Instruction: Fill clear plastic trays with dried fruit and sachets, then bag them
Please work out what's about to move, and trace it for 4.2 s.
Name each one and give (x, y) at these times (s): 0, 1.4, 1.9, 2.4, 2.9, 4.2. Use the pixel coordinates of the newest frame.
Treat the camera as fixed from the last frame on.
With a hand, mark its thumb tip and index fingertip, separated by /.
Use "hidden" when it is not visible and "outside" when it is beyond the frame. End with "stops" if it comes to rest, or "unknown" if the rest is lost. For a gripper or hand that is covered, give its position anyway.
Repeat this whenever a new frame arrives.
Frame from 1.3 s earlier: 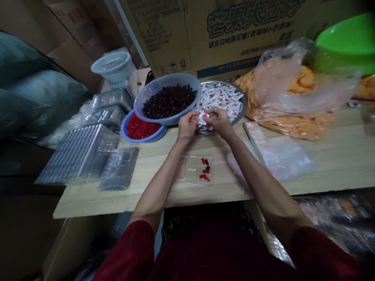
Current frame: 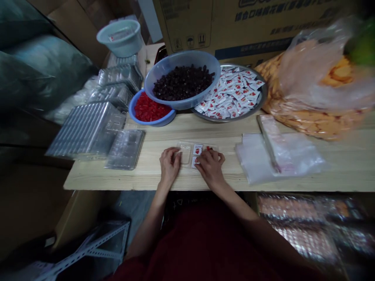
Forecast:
handful of orange dried fruit pieces: hidden hidden hidden hidden (221, 154) (196, 156)
left hand: (179, 154)/(180, 151) (180, 155)/(178, 152) (179, 157)/(179, 154) (178, 156)/(176, 153) (208, 150)/(211, 141) (193, 159)/(199, 150)
right hand: (196, 164)/(196, 162) (308, 90)/(302, 88) (319, 80)/(330, 71) unknown

